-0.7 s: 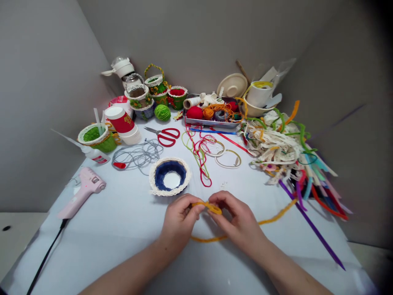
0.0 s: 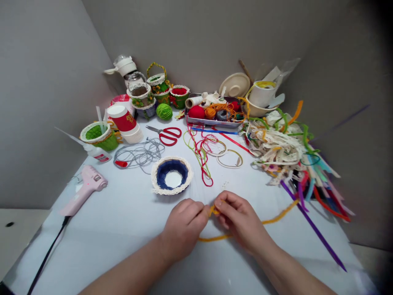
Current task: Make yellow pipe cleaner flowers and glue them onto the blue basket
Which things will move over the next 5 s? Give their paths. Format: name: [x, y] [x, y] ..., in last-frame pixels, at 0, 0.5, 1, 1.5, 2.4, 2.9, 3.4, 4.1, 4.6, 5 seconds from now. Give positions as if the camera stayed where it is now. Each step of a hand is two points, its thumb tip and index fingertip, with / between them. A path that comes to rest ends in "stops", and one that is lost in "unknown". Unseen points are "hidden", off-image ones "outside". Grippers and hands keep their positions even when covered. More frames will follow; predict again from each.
short yellow pipe cleaner piece: [214, 211] [211, 205] [208, 203] [203, 205] [209, 205] [203, 208] [208, 211] [206, 212] [210, 213] [210, 214]
medium yellow pipe cleaner piece: [211, 211] [205, 204] [203, 203] [199, 205] [203, 205] [200, 208] [203, 206] [201, 209] [206, 212] [207, 207]
left hand: [202, 218]/[215, 212] [206, 202]/[208, 213] [205, 205]/[209, 211] [205, 205]/[206, 214] [212, 209]/[210, 217] [208, 215]/[205, 220] [208, 212]/[206, 217] [203, 217]/[202, 223] [208, 216]/[210, 222] [210, 211]/[206, 221]
right hand: [216, 200]/[219, 211] [224, 210]/[213, 209] [217, 207]/[212, 207] [214, 209]/[210, 213] [217, 207]/[216, 211] [213, 211]/[211, 215] [214, 209]/[212, 209] [215, 213]/[213, 219] stops

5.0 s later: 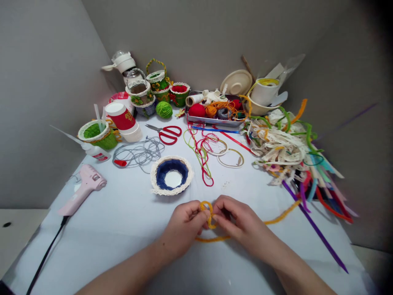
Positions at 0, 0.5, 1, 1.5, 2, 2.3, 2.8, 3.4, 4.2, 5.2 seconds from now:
left hand: [210, 212]/[207, 222] [208, 207]/[204, 218] [211, 212]/[206, 217] [207, 215]/[210, 221] [208, 210]/[207, 213] [209, 212]/[208, 212] [205, 212]/[208, 213] [199, 209]/[205, 215] [205, 206]/[204, 213] [199, 198]/[200, 203]
right hand: [215, 215]/[216, 219] [218, 210]/[214, 214] [217, 213]/[211, 215] [214, 214]/[219, 220] [213, 211]/[214, 204] [215, 211]/[213, 215] [214, 211]/[213, 217] [211, 215]/[214, 219] [210, 221]/[214, 228] [222, 202]/[224, 206]

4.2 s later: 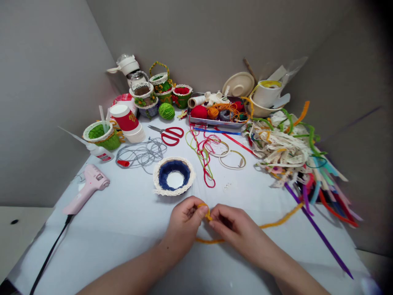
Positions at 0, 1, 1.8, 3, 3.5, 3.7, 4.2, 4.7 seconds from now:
short yellow pipe cleaner piece: [208, 215] [217, 214] [217, 226] [224, 206] [232, 198] [234, 198] [239, 194] [264, 181]
medium yellow pipe cleaner piece: [205, 210] [208, 206] [218, 237] [214, 237] [215, 224] [215, 222] [212, 221] [217, 220]
left hand: [207, 207]/[206, 215] [201, 199]/[202, 204] [218, 215]/[209, 214] [222, 228]/[219, 224] [220, 232]/[219, 233] [220, 230]/[220, 232] [217, 231]/[222, 227] [218, 242]/[226, 236]
right hand: [211, 222]/[216, 229] [224, 203]/[226, 207] [215, 218]/[216, 221] [232, 194]/[229, 196] [246, 186]/[236, 184] [248, 186]/[239, 186] [257, 185]/[244, 185] [277, 177]/[270, 176]

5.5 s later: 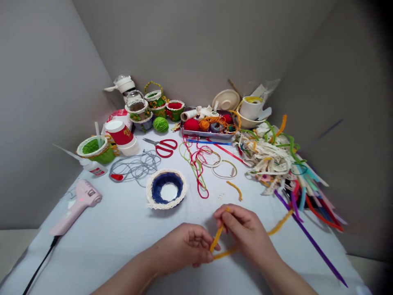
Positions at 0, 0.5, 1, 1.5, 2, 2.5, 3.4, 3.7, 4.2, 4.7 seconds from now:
medium yellow pipe cleaner piece: [219, 233] [218, 226] [215, 216] [219, 216] [220, 214] [237, 207] [204, 217] [208, 223] [216, 221] [215, 222]
left hand: [218, 261]/[216, 252] [214, 245]/[205, 252] [212, 239]/[206, 254] [209, 232]/[203, 246] [208, 231]/[204, 242] [212, 247]/[204, 258] [202, 222]/[209, 224] [208, 234]/[212, 228] [206, 232]/[213, 235] [209, 243]/[214, 245]
right hand: [220, 212]/[214, 219] [225, 199]/[218, 207] [235, 190]/[223, 194] [227, 203]/[221, 201] [227, 203]/[224, 203] [245, 195]/[243, 197] [241, 190]/[240, 192] [230, 200]/[224, 195] [224, 210]/[221, 210] [222, 207]/[222, 207]

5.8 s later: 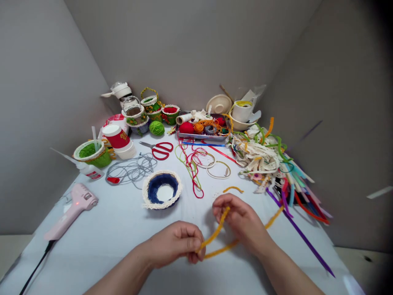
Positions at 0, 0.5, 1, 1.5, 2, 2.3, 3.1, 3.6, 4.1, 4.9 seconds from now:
medium yellow pipe cleaner piece: [217, 230] [213, 228] [213, 223] [213, 212] [205, 206] [223, 223] stops
yellow pipe cleaner with pink flower: hidden hidden hidden hidden hidden hidden [305, 163] [263, 160] [262, 162] [306, 163]
tangled bundle of white cords: [258, 160] [258, 160] [258, 160] [258, 160] [255, 156] [259, 158] [275, 157] [264, 163] [260, 164] [262, 160]
left hand: [202, 245]/[198, 252] [204, 255]/[198, 250] [199, 243]/[195, 248] [200, 227]/[198, 237] [200, 230]/[201, 237] [201, 232]/[203, 224] [284, 169]/[284, 162] [256, 154]/[255, 159] [252, 157]/[252, 158] [237, 150]/[238, 157]
right hand: [229, 211]/[217, 205] [224, 203]/[217, 212] [223, 199]/[217, 208] [229, 195]/[223, 196] [259, 159]/[252, 156] [278, 150]/[273, 149] [317, 159]/[322, 158] [293, 160]/[291, 163] [275, 163]/[274, 157] [308, 161]/[307, 157]

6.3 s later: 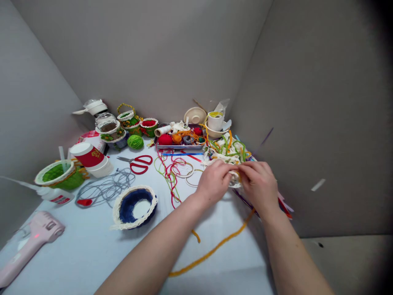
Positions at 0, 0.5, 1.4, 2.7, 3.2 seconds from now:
yellow pipe cleaner with pink flower: [236, 173] [256, 174] [258, 177] [148, 277] outside
left hand: [229, 172]/[237, 168] [233, 171]/[236, 170] [226, 172]/[231, 163] [115, 250]/[114, 280] unknown
right hand: [240, 170]/[235, 168] [257, 163]/[260, 160] [267, 162]/[269, 161] [188, 266]/[185, 278] outside

